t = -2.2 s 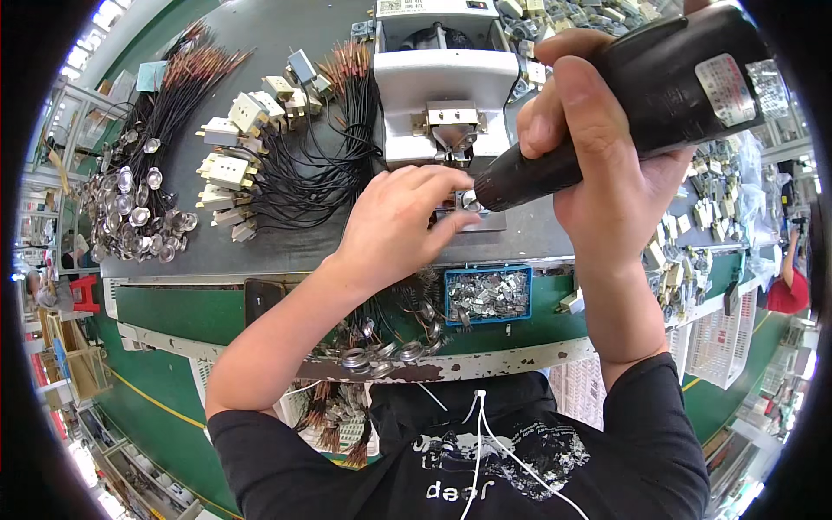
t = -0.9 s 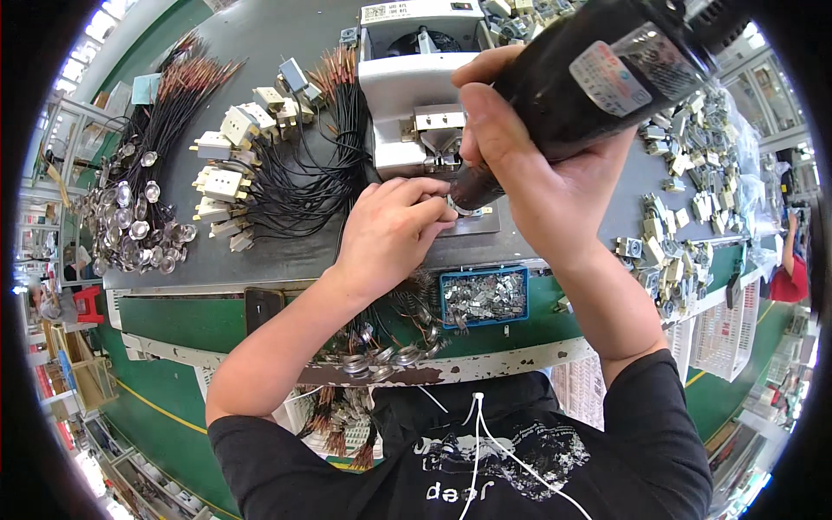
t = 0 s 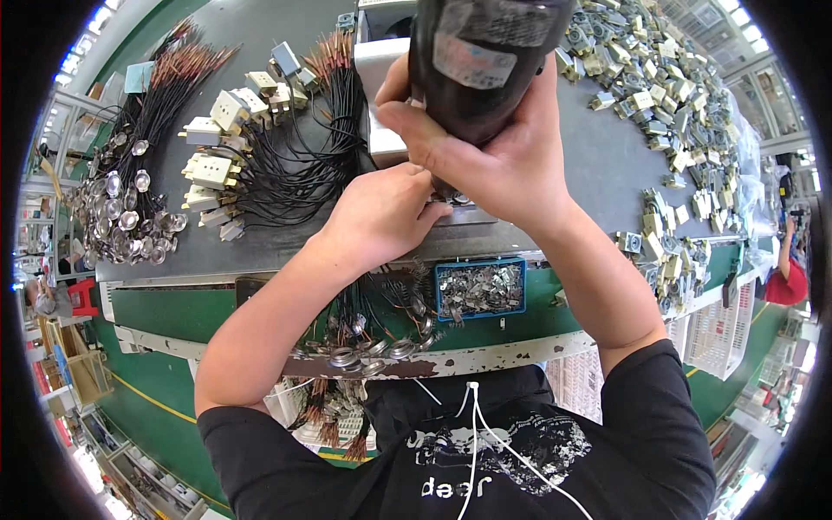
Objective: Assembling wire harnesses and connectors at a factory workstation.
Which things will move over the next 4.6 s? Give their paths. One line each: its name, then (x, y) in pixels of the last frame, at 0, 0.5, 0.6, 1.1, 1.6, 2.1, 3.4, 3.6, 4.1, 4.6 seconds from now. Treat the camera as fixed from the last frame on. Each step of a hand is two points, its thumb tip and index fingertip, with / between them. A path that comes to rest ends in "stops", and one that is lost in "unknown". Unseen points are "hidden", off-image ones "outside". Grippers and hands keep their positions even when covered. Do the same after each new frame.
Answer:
black electric screwdriver: (478, 65) (634, 67) (636, 46) (584, 19) stops
gray and cream thermostat with black lead: (458, 201) (458, 201) (473, 195) (352, 136) (219, 90) stops
gray and cream thermostat housing: hidden hidden hidden hidden (544, 134) (553, 149) (446, 206) (455, 201) (459, 195) (465, 193)
left hand: (442, 209)/(421, 193) (449, 213)/(451, 185) (456, 216)/(476, 185) (313, 147)/(325, 109) (407, 221)/(400, 211) (391, 220)/(393, 202) (411, 211)/(422, 189) (406, 221)/(417, 205) (401, 203)/(411, 187) (314, 171)/(315, 148)
right hand: (391, 121)/(414, 68) (531, 53)/(525, 27) outside (539, 108)/(518, 92) (548, 154)/(549, 130) (558, 166)/(563, 139) (446, 207)/(425, 202) (450, 222)/(436, 220) (454, 189)/(445, 173) (428, 290)/(441, 276)

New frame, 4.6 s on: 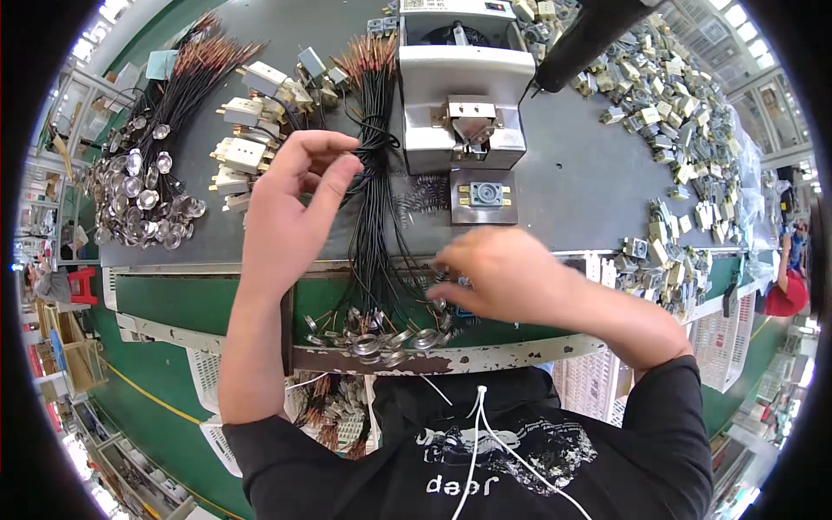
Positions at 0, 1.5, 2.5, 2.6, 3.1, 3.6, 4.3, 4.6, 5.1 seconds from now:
black electric screwdriver: (588, 36) (588, 36) (588, 36) (588, 36) (588, 36) (588, 36) (612, 64) (598, 43) (519, 21)
black wire with round metal cap: hidden (553, 252) (509, 225) (509, 228) (499, 228) (489, 194) (484, 195) stops
left hand: (345, 166)/(347, 144) (473, 222)/(476, 203) (463, 247)/(457, 230) (466, 247)/(452, 228) (465, 242)/(460, 223) (465, 208)/(474, 183) stops
right hand: (447, 286)/(459, 274) (525, 279)/(516, 241) (498, 255)/(490, 210) (500, 247)/(495, 208) (496, 242)/(475, 219) (704, 129)/(726, 70) (558, 1)/outside (581, 54)/(594, 39) (435, 37)/outside

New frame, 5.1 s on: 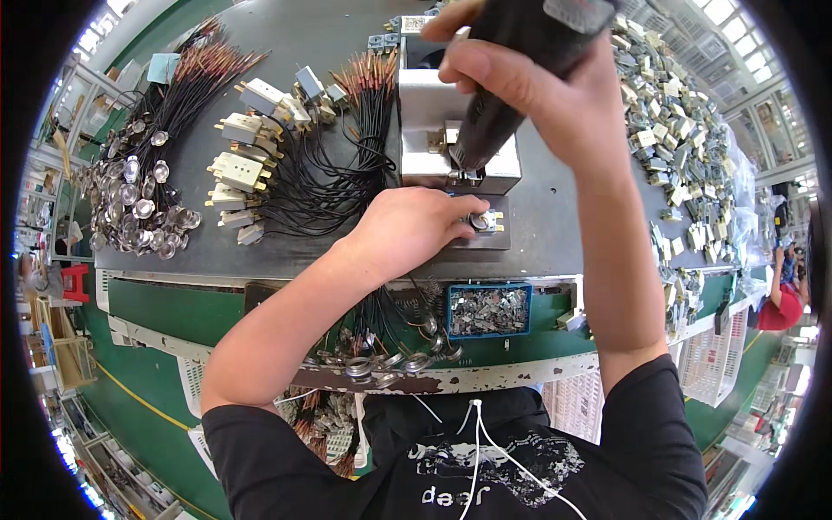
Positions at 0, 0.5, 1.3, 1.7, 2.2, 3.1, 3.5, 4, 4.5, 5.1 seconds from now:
black electric screwdriver: (526, 52) (617, 107) (600, 118) (606, 128) (593, 126) (653, 123) (604, 92) (564, 57) (581, 59) (641, 129)
left hand: (467, 235)/(478, 207) (466, 234)/(475, 207) (468, 234)/(469, 207) (466, 231)/(475, 206) (462, 234)/(471, 209) (472, 312)/(474, 309) (474, 317)/(479, 313) (482, 316)/(490, 309) (485, 308)/(500, 303) (458, 236)/(456, 226)
right hand: (444, 67)/outside (537, 76)/(530, 50) (528, 103)/(536, 90) (519, 118)/(531, 108) (498, 138)/(509, 124) (629, 59)/(632, 40) (542, 51)/(568, 38) (458, 64)/(494, 11) (480, 6)/outside (521, 114)/(604, 30)

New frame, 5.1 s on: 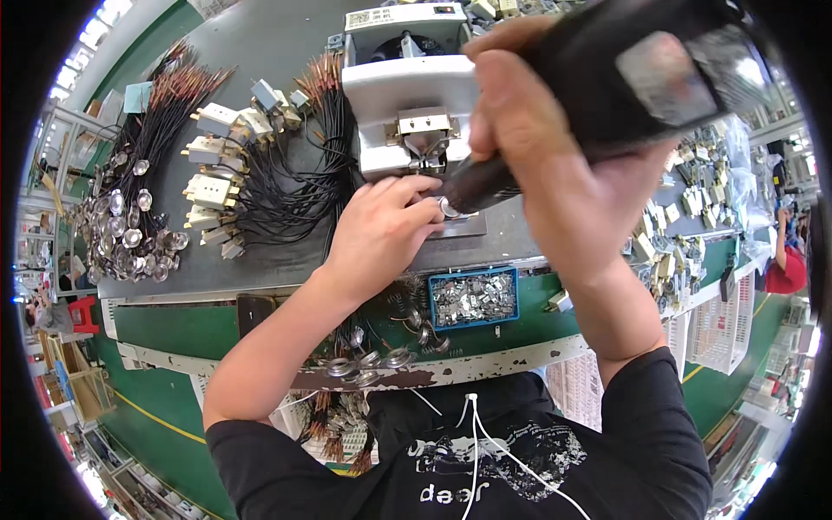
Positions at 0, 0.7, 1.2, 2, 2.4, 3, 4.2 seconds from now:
black electric screwdriver: (611, 88) (443, 65) (471, 77) (528, 90) (571, 67) (552, 67) (552, 67)
gray and cream thermostat housing: (449, 208) (449, 208) (449, 208) (459, 220) (463, 226) (204, 146) (196, 166)
black wire with round metal cap: (449, 207) (449, 207) (449, 207) (455, 219) (459, 225) hidden hidden
gray and cream thermostat housing: hidden hidden hidden hidden hidden (583, 121) (468, 198)
left hand: (436, 225)/(432, 215) (432, 223)/(430, 212) (434, 221)/(420, 202) (437, 224)/(437, 195) (437, 247)/(459, 220) (208, 165)/(197, 143) (391, 230)/(394, 214)
right hand: (453, 88)/outside (377, 105)/(419, 37) (373, 148)/(450, 5) (420, 117)/(442, 60) (523, 15)/outside (575, 128)/(578, 112) (493, 219)/(482, 202)

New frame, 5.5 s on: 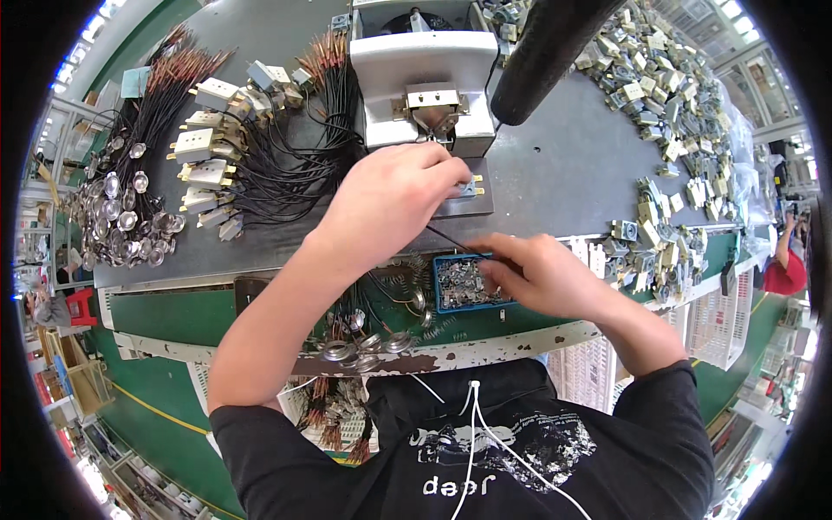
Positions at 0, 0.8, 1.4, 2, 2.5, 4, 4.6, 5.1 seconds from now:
black electric screwdriver: (546, 55) (546, 55) (546, 55) (546, 55) (546, 55) (622, 51) outside (467, 6)
black wire with round metal cap: (501, 264) (534, 225) (487, 215) (487, 209) (467, 213) (459, 185) stops
left hand: (449, 190)/(452, 178) (431, 229)/(442, 212) (409, 225)/(439, 207) (436, 236)/(442, 215) (446, 229)/(431, 216) (446, 202)/(449, 176) (454, 201)/(454, 177) (454, 199)/(454, 171)
right hand: (489, 269)/(468, 246) (508, 238)/(497, 201) (494, 203)/(469, 196) (492, 218)/(474, 186) (486, 218)/(459, 192) unknown

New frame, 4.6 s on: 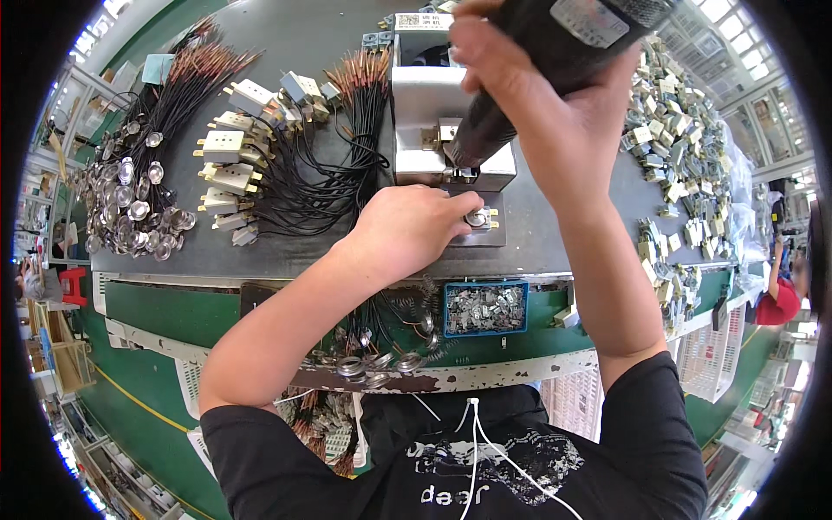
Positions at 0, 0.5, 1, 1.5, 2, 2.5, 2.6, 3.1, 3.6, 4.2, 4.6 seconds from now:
black electric screwdriver: (553, 52) (501, 52) (624, 126) (595, 124) (594, 130) (603, 127) (647, 167) (595, 88) (560, 54) (603, 105) (617, 132)
left hand: (462, 230)/(463, 207) (463, 228)/(464, 202) (462, 230)/(463, 204) (462, 232)/(462, 204) (460, 229)/(462, 206) (452, 232)/(457, 207) (458, 242)/(472, 221) (466, 309)/(472, 301) (467, 307)/(474, 300) (446, 238)/(447, 230) (451, 232)/(449, 223)
right hand: (459, 60)/outside (433, 66)/outside (560, 95)/(550, 74) (537, 108)/(544, 84) (510, 127)/(517, 119) (538, 118)/(533, 96) (641, 123)/(602, 86) (536, 44)/(543, 28) (483, 22)/(515, 8) (518, 76)/(519, 67) (549, 102)/(603, 31)

